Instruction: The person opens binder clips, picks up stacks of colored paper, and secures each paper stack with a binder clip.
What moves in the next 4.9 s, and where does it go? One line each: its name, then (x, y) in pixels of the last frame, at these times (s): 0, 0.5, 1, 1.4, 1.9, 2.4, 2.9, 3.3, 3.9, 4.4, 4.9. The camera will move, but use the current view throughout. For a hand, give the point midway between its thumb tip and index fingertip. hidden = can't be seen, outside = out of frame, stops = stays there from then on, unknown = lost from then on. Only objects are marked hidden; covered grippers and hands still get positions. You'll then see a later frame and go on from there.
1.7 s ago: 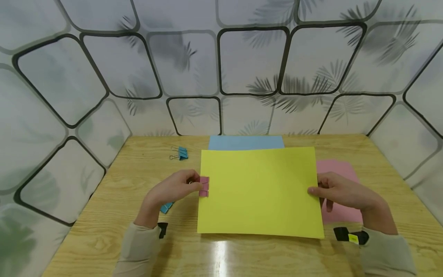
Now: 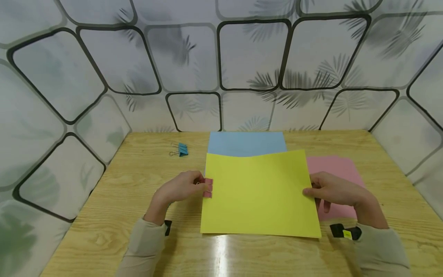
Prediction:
yellow paper stack: (258, 194) (258, 195) (256, 196) (255, 198) (256, 201) (256, 207) (257, 210) (256, 212) stops
pink binder clip: (208, 188) (208, 189) (206, 191) (206, 191) (207, 193) (208, 197) (208, 201) (207, 203) stops
left hand: (206, 187) (205, 189) (205, 190) (205, 190) (205, 193) (204, 196) (204, 198) (204, 201) (205, 202) stops
right hand: (307, 194) (300, 195) (297, 194) (299, 194) (300, 189) (294, 189) (295, 193) (297, 197) (301, 202) stops

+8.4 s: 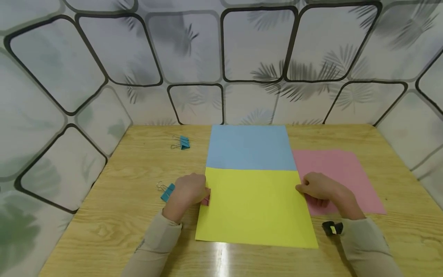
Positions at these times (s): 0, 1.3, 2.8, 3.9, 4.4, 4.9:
left hand: (204, 192) (185, 169) unknown
right hand: (301, 192) (303, 180) (279, 159) (260, 143) stops

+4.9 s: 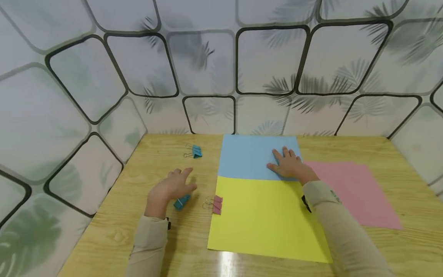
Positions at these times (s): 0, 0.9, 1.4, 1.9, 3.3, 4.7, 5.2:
teal binder clip: (182, 202) (182, 202) (182, 200) (187, 188) (181, 156) (187, 166) (188, 168)
left hand: (194, 177) (177, 194) (178, 193) (184, 184) (184, 166) (188, 171) (188, 174)

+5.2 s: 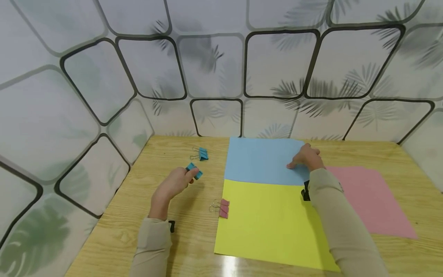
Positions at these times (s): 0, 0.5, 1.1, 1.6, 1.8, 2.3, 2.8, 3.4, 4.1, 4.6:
blue paper stack: (268, 160) (268, 160) (269, 158) (274, 154) (277, 153) (281, 152) (289, 162) (289, 173) (285, 179) (286, 180)
teal binder clip: (195, 171) (196, 172) (197, 176) (199, 181) (200, 181) (201, 181) (204, 181) (215, 183) (224, 184) (225, 186)
left hand: (196, 176) (196, 177) (198, 182) (198, 186) (199, 186) (200, 186) (202, 187) (208, 188) (215, 188) (218, 192)
right hand: (298, 155) (300, 155) (301, 147) (308, 147) (310, 147) (317, 149) (322, 163) (323, 167) stops

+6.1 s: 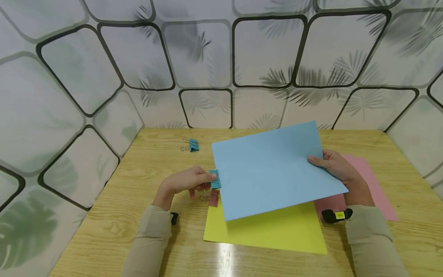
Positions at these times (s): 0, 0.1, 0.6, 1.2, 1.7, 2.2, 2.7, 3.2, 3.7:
blue paper stack: (273, 171) (273, 171) (279, 163) (281, 157) (286, 151) (295, 148) stops
teal binder clip: (215, 178) (215, 179) (218, 166) (220, 158) (221, 150) (226, 146) (223, 147) (225, 148) (228, 149)
left hand: (207, 182) (207, 183) (207, 173) (210, 161) (212, 152) (211, 153) (207, 154) (208, 154) (212, 154)
right hand: (306, 155) (306, 155) (311, 153) (316, 150) (324, 146) (339, 141) (336, 139) stops

